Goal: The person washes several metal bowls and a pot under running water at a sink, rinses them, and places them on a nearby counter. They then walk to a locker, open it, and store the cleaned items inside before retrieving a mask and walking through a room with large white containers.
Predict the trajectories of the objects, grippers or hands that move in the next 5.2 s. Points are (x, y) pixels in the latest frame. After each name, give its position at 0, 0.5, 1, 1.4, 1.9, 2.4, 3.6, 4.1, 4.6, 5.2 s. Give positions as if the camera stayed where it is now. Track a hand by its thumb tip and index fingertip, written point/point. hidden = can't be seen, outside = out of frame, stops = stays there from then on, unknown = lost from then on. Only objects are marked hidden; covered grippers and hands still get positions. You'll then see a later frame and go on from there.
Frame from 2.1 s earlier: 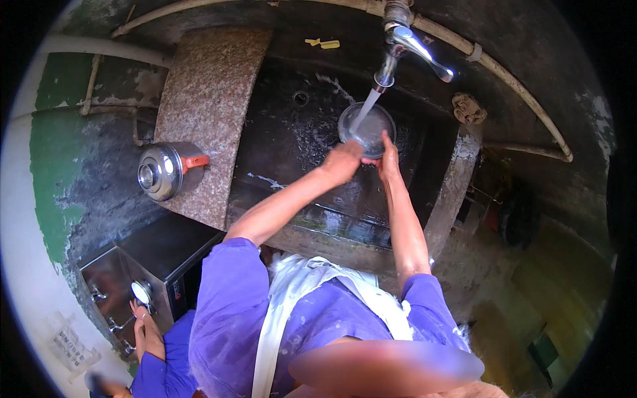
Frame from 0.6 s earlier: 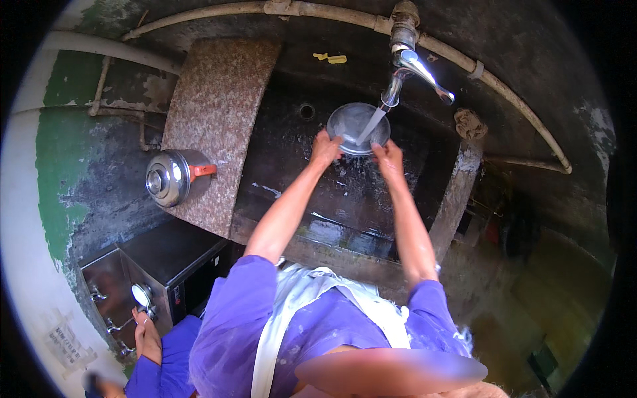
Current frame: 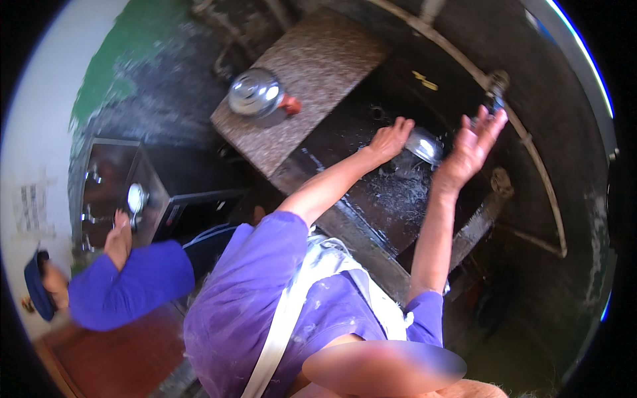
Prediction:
metal bowl: (422, 145) (293, 71) (252, 95) (253, 94) (253, 94) (253, 94) (253, 94) (253, 94) (304, 125) (374, 393)
steel pot with red handle: (258, 94) (258, 94) (258, 94) (258, 94) (258, 94) (258, 94) (258, 94) (263, 120) (288, 167) (357, 385)
chrome faucet lever: (497, 101) (482, 115) (482, 115) (482, 115) (497, 110) (485, 117) stops
left hand: (399, 136)/(409, 122) (275, 74)/(278, 51) (237, 128)/(224, 107) (350, 129)/(352, 138) (445, 123)/(451, 142) (450, 124)/(449, 131) (389, 159)/(381, 160) (230, 116)/(231, 107) (280, 118)/(294, 112) (435, 283)/(441, 277)
right hand: (466, 132)/(501, 118) (310, 61)/(313, 52) (252, 104)/(258, 70) (446, 151)/(474, 145) (493, 115)/(502, 100) (446, 122)/(442, 115) (380, 180)/(391, 167) (292, 86)/(304, 77) (323, 148)/(355, 121) (368, 397)/outside

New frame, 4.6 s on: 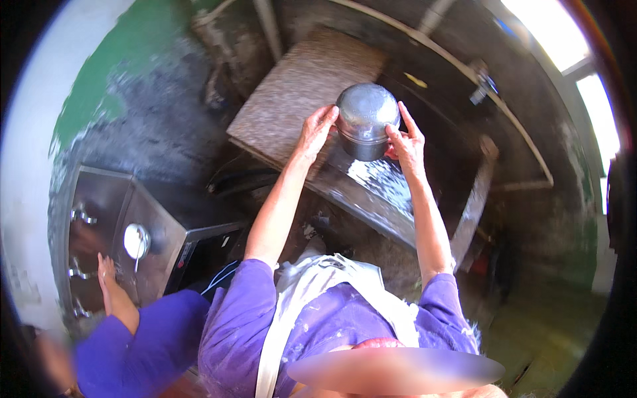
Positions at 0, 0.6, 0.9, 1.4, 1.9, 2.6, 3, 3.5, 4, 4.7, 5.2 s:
metal bowl: (367, 109) (452, 364) outside (428, 391) (515, 369) (497, 392) (478, 394) outside outside outside outside
steel pot with red handle: (365, 145) (430, 363) (370, 390) (413, 385) (505, 368) (491, 388) (477, 388) outside outside outside outside
left hand: (335, 109)/(335, 108) (482, 225)/(482, 221) (502, 299)/(502, 296) (485, 288)/(486, 281) (512, 345)/(514, 345) (532, 334)/(531, 333) (507, 382)/(507, 380) (496, 390)/(497, 387) outside outside outside
right hand: (386, 128)/(400, 106) (448, 371)/(449, 378) outside (428, 393)/outside (514, 370)/(510, 376) (497, 393)/(491, 397) (476, 396)/(472, 397) outside outside outside outside

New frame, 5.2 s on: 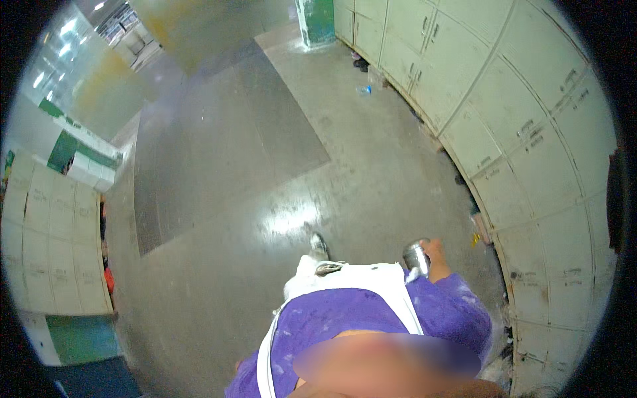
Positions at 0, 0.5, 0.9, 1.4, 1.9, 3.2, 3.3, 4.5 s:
metal bowl: (414, 251) hidden hidden hidden (329, 45) (354, 7) (355, 7) (372, 5)
steel pot with red handle: (419, 267) (387, 153) (357, 86) (341, 64) (319, 44) (345, 7) (346, 6) (367, 3)
left hand: (262, 328)/(259, 329) (251, 110)/(246, 113) (262, 51)/(260, 53) outside outside (375, 4)/(379, 2) (375, 4)/(379, 2) (296, 0)/(297, 1)
right hand: (420, 243)/(430, 243) (382, 158)/(388, 156) (360, 94)/(367, 95) (342, 70)/(346, 74) (332, 48)/(338, 53) (351, 12)/(358, 16) (352, 12)/(360, 15) (335, 29)/(343, 30)

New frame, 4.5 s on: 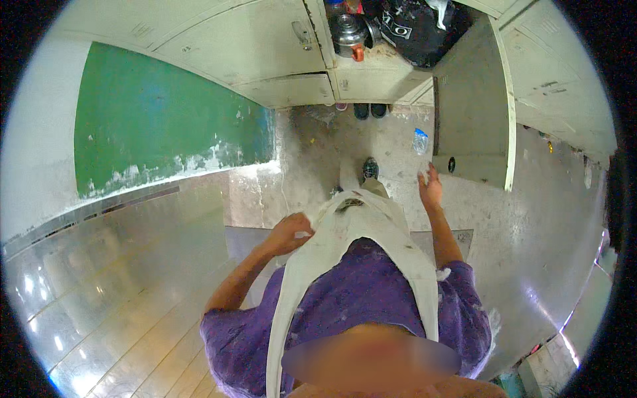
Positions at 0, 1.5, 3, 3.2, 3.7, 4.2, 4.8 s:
white cloth face mask: (438, 12) (438, 12) (438, 12) (438, 12) (437, 12) (351, 147) (377, 374)
left hand: (310, 240)/(311, 236) (336, 8)/(341, 9) outside outside (431, 24)/(420, 22) (320, 162)/(316, 162) (383, 362)/(389, 361)
right hand: (418, 174)/(430, 162) (403, 220)/(409, 216) (419, 232)/(422, 233) (419, 240)/(423, 241) (449, 217)/(450, 215) (502, 194)/(501, 163) (286, 375)/(285, 372)

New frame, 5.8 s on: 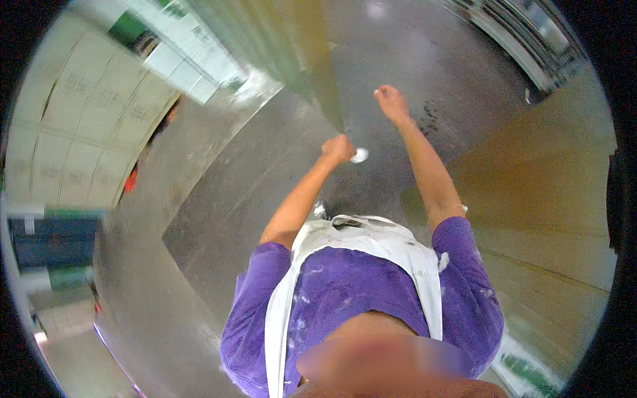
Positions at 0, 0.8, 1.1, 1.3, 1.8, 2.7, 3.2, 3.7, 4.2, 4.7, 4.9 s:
white cloth face mask: (359, 155) (476, 49) (542, 95) (565, 134) (586, 173) hidden hidden hidden hidden hidden hidden
left hand: (352, 153)/(345, 150) (500, 45)/(494, 39) (555, 89)/(552, 84) (581, 127)/(578, 124) (600, 164)/(598, 161) (608, 168)/(605, 165) unknown
right hand: (375, 90)/(381, 89) (523, 83)/(520, 85) (521, 166)/(519, 170) (551, 178)/(547, 176) (600, 171)/(598, 168) unknown

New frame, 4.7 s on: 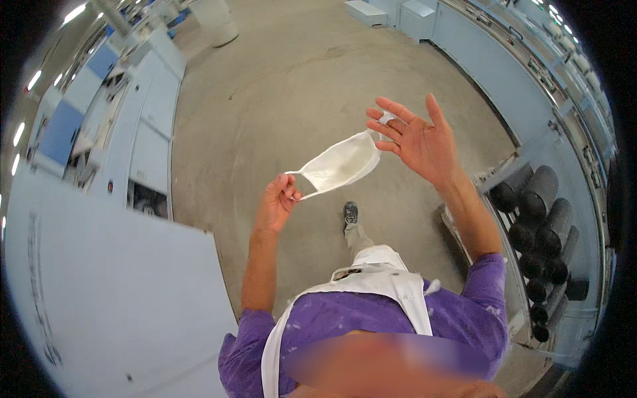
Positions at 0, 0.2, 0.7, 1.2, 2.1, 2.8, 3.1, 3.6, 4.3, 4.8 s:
white cloth face mask: (340, 163) (297, 66) outside outside outside outside outside outside outside outside
left hand: (281, 177)/(291, 180) (254, 91)/(262, 93) (243, 11)/(247, 12) outside outside outside outside outside outside outside
right hand: (432, 98)/(379, 104) (350, 17)/(320, 27) outside outside unknown

